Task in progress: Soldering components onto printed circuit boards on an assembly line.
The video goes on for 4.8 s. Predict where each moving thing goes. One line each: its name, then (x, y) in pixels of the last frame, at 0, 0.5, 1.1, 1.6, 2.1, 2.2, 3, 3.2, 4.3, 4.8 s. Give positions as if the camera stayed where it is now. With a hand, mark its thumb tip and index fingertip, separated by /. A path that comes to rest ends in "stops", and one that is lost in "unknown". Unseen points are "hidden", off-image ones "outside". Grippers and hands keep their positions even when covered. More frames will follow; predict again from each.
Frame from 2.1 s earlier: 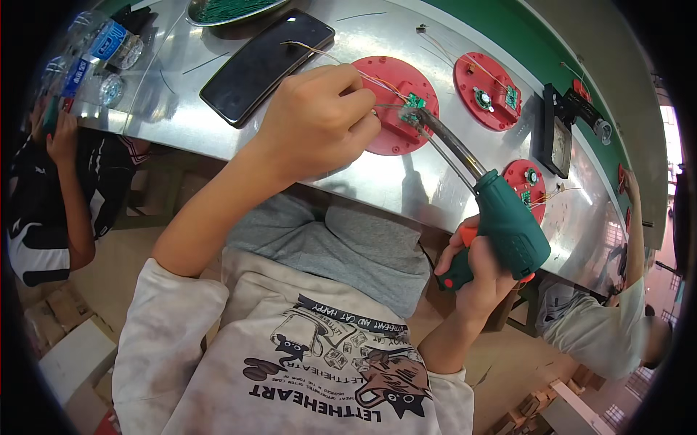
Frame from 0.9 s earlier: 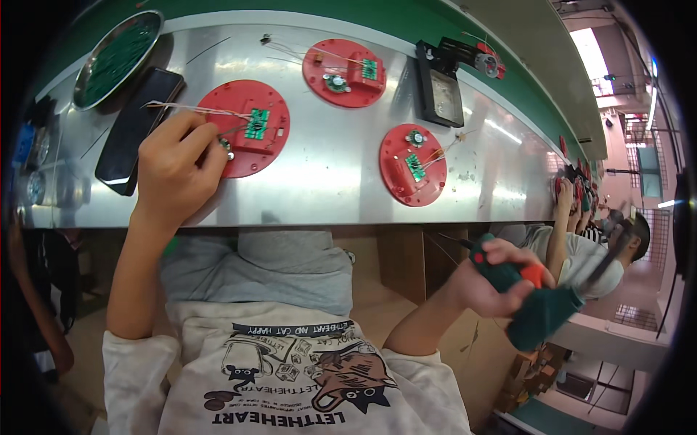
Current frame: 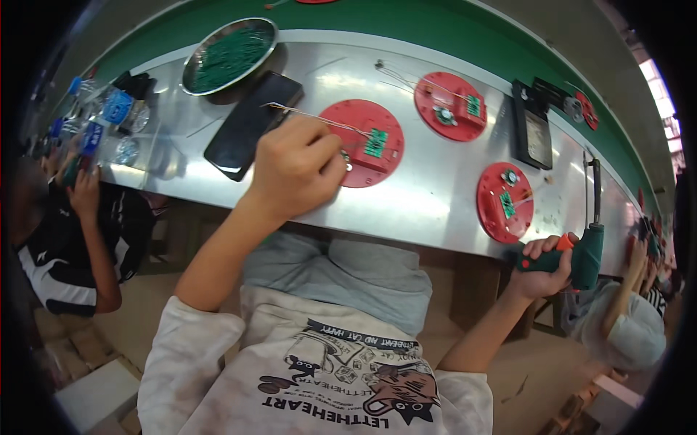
green soldering gun: (585, 256) (580, 261) (577, 257) (580, 255) (580, 255) (580, 253) (576, 248) (564, 264) (461, 239) (467, 240)
red disc with circuit board: (358, 142) (366, 133) (490, 6) stops
red disc with circuit board: hidden outside outside (364, 128) (357, 131) stops
left hand: (334, 150)/(333, 148) (368, 139)/(380, 106) outside (364, 120)/(362, 116) (251, 54)/(251, 49) (254, 44)/(253, 41) (240, 25)/(243, 23) (310, 96)/(313, 87) (349, 145)/(353, 133) (351, 146)/(352, 136)
right hand: (571, 254)/(568, 231) (568, 255)/(566, 235) (567, 251)/(564, 235) (568, 249)/(561, 234) (571, 246)/(563, 231) (569, 246)/(564, 230) (564, 238)/(560, 229) (540, 263)/(539, 241) (424, 256)/(428, 229) (426, 257)/(428, 244)

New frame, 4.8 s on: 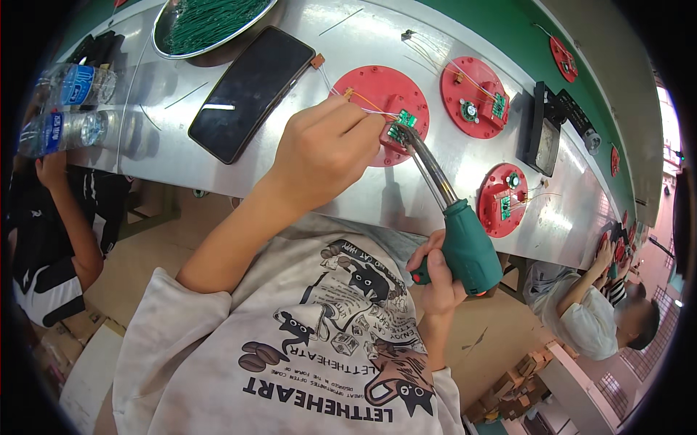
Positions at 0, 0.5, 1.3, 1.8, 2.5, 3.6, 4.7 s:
green soldering gun: (468, 245) (482, 254) (480, 251) (470, 251) (472, 247) (574, 335) (539, 256)
red disc with circuit board: (379, 114) (379, 114) (379, 114) (379, 114) (379, 114) (407, 121) outside
left hand: (371, 134)/(376, 125) (368, 134)/(376, 124) (363, 135)/(393, 101) (366, 133)/(372, 126) (369, 135)/(373, 130) (360, 141)/(375, 118) (355, 55)/(358, 25)
right hand: (430, 254)/(432, 240) (451, 259)/(454, 231) (446, 253)/(450, 223) (430, 258)/(435, 229) (436, 256)/(439, 234) (566, 312)/(577, 292) (515, 249)/(524, 226)

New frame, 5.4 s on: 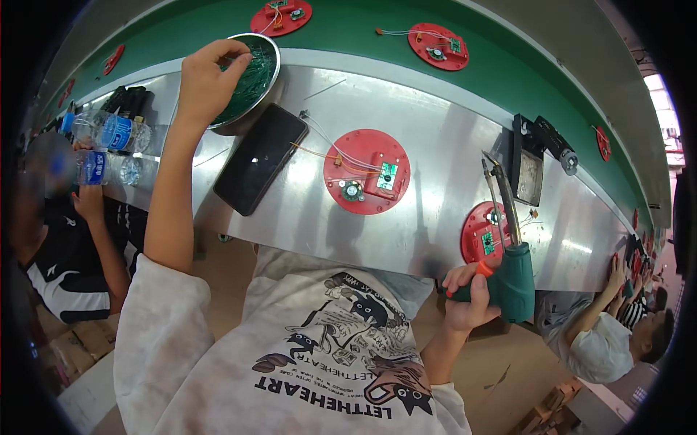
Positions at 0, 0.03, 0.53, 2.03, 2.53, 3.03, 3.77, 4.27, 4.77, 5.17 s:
green soldering gun: (513, 281) (512, 282) (473, 286) (485, 282) (496, 286) (515, 297) (538, 312) (533, 318) (537, 303) (534, 301)
red disc with circuit board: (367, 171) (367, 171) (367, 171) (367, 171) (367, 171) (367, 171) (479, 101) (524, 80) stops
red disc with circuit board: (281, 16) (281, 16) (281, 16) (281, 16) (281, 16) (281, 16) (281, 16) (386, 39) (359, 197) (359, 197)
left hand: (248, 58)/(245, 52) (248, 57)/(246, 51) (357, 179)/(361, 169) (366, 194)/(374, 181) (315, 164)/(328, 149) (235, 93)/(237, 79) (471, 100)/(470, 65) (373, 30)/(369, 14) (343, 147)/(360, 130) (253, 64)/(252, 60)
right hand: (481, 278)/(491, 253) (479, 278)/(490, 254) (437, 286)/(446, 266) (452, 285)/(457, 273) (464, 286)/(468, 274) (488, 292)/(491, 278) (517, 300)/(523, 285) (516, 308)/(521, 294) (517, 293)/(517, 280) (513, 291)/(515, 276)

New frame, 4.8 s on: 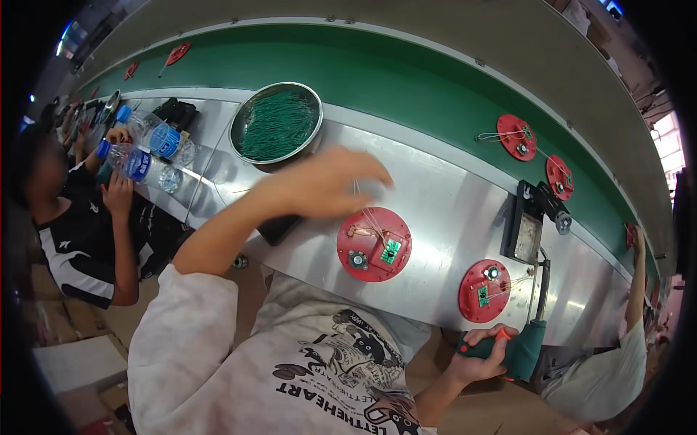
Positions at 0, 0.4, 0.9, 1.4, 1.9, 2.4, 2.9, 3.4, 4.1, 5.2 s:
green soldering gun: (525, 348) (522, 346) (508, 342) (501, 350) (520, 393) (520, 379) (465, 349) (435, 355) (435, 346) (446, 352)
red disc with circuit board: (516, 137) (516, 137) (516, 137) (516, 137) (550, 160) (492, 136) (543, 171) stops
left hand: (364, 198)/(380, 185) (295, 109)/(294, 105) (292, 91)/(295, 83) (423, 183)/(426, 177) (541, 160)/(537, 151) (467, 126)/(462, 116) (365, 225)/(371, 219) (359, 249)/(365, 244) (361, 244)/(367, 239) (350, 238)/(356, 213)
right hand: (506, 339)/(507, 327) (502, 337)/(506, 323) (485, 337)/(490, 322) (477, 340)/(486, 326) (511, 381)/(513, 374) (510, 368)/(514, 358) (427, 340)/(435, 328) (403, 349)/(414, 333) (404, 346)/(409, 335) (420, 354)/(425, 334)

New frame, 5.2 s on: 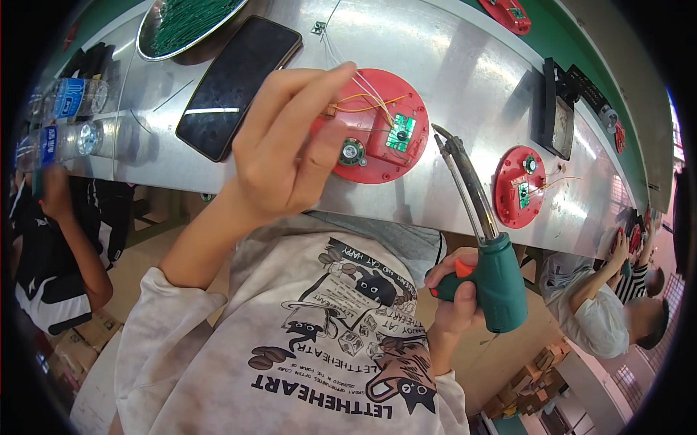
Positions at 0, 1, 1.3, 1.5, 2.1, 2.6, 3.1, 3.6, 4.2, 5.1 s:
green soldering gun: (499, 282) (483, 277) (479, 273) (478, 272) (502, 280) (512, 279) (561, 302) (555, 315) (569, 305) (556, 269)
red disc with circuit board: (370, 125) (370, 125) (370, 125) (370, 125) (370, 125) (370, 125) (427, 41) outside stops
red disc with circuit board: hidden hidden hidden hidden hidden hidden hidden hidden outside (384, 83)
left hand: (341, 118)/(348, 71) (362, 141)/(371, 133) (359, 145)/(369, 138) (360, 145)/(370, 138) (359, 147)/(368, 136) (356, 134)/(353, 125) (426, 53)/(427, 18) outside outside outside
right hand: (466, 288)/(463, 254) (445, 282)/(445, 255) (440, 278)/(441, 253) (437, 278)/(439, 255) (468, 289)/(468, 257) (484, 284)/(481, 255) (546, 299)/(543, 270) (546, 306)/(541, 289) (560, 298)/(557, 278) (541, 266)/(533, 243)

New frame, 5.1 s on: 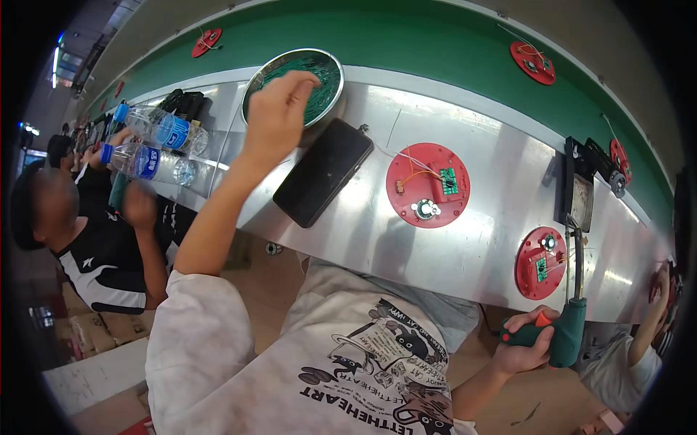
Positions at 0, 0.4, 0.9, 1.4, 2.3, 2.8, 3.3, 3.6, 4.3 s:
green soldering gun: (566, 332) (568, 327) (568, 332) (554, 326) (554, 322) (548, 317) (515, 281) (511, 277) (514, 272)
left hand: (309, 87)/(314, 84) (312, 73)/(312, 67) (322, 81)/(321, 80) (339, 74)/(343, 65) (323, 76)/(321, 74) (334, 62)/(340, 48) (423, 185)/(425, 180) stops
right hand: (552, 330)/(547, 310) (553, 325)/(548, 305) (554, 329)/(548, 311) (538, 326)/(539, 301) (536, 322)/(537, 298) (527, 317)/(538, 286) (486, 290)/(496, 260) (482, 288)/(491, 261) (485, 284)/(493, 258)

